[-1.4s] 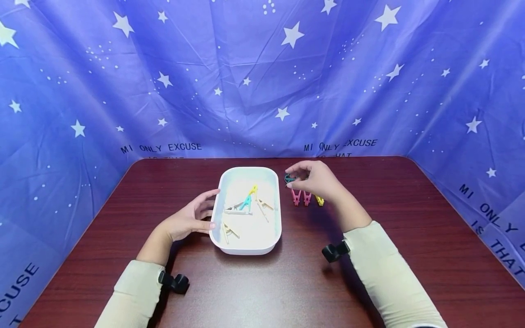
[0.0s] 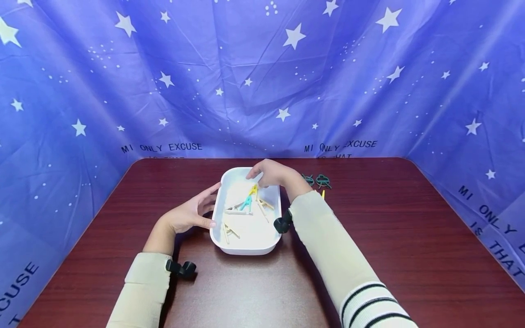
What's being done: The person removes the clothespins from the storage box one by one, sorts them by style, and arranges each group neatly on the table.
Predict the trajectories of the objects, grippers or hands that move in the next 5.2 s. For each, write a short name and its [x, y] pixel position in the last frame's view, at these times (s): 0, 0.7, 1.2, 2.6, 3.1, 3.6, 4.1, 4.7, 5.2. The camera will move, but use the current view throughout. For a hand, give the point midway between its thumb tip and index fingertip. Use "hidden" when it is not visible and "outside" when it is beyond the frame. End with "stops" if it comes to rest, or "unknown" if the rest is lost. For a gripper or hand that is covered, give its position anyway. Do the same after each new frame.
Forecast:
yellow clothespin: [253, 191] [246, 193] [241, 191] [259, 178] [270, 182] [283, 191] [296, 189] [315, 189] [329, 193]
right hand: [258, 183] [254, 191] [248, 193] [264, 184] [273, 187] [287, 197] [300, 196] [317, 197] [333, 191]

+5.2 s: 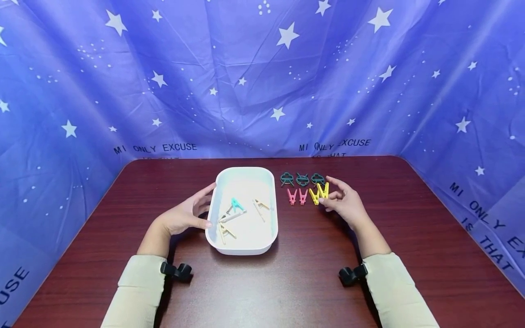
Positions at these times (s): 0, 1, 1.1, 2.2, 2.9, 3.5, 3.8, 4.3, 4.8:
right hand: [328, 189] [332, 194] [332, 194] [326, 187] [295, 182] [265, 180] [255, 180] [242, 183] [235, 190]

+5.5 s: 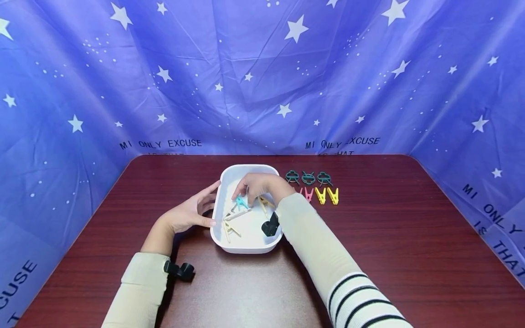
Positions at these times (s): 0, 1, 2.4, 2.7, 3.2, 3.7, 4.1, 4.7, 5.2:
light blue clothespin: [241, 202] [242, 202] [253, 184] [256, 183] [268, 179] [286, 178] [302, 180] [323, 180] [336, 182]
right hand: [245, 204] [248, 201] [258, 187] [261, 187] [273, 183] [288, 180] [306, 183] [326, 183] [342, 185]

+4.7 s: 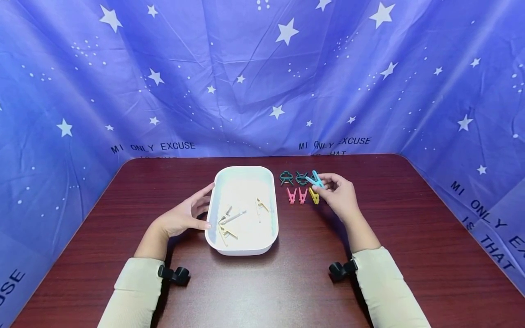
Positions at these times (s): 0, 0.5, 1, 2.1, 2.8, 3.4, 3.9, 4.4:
light blue clothespin: [316, 180] [329, 181] [338, 187] [339, 193] [342, 193] hidden hidden hidden
right hand: [319, 183] [334, 184] [344, 190] [348, 197] [345, 189] [339, 184] [330, 184] [308, 191]

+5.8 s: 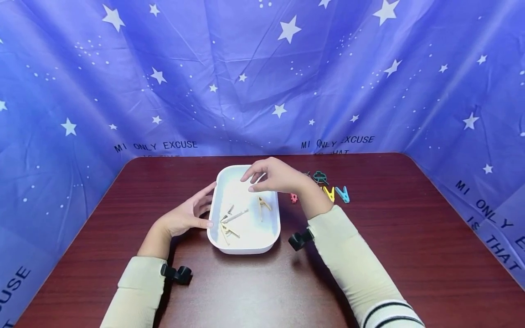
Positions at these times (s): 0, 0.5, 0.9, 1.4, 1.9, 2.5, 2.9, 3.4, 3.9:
large white clothespin: [233, 215] [233, 215] [233, 215] [233, 215] [230, 215] [230, 211] [228, 205] [235, 200] [247, 198]
right hand: [249, 187] [235, 192] [233, 196] [237, 211] [239, 213] [238, 208] [237, 202] [244, 197] [256, 197]

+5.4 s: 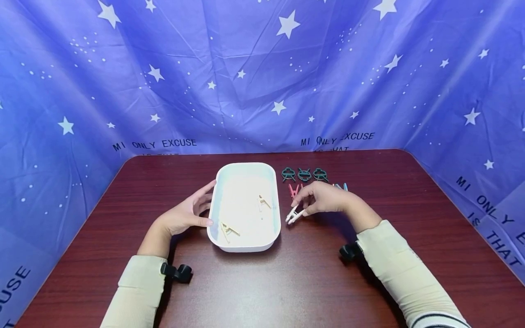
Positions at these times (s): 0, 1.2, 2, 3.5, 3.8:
right hand: [302, 213] [306, 207] [293, 188] [234, 201] [229, 212]

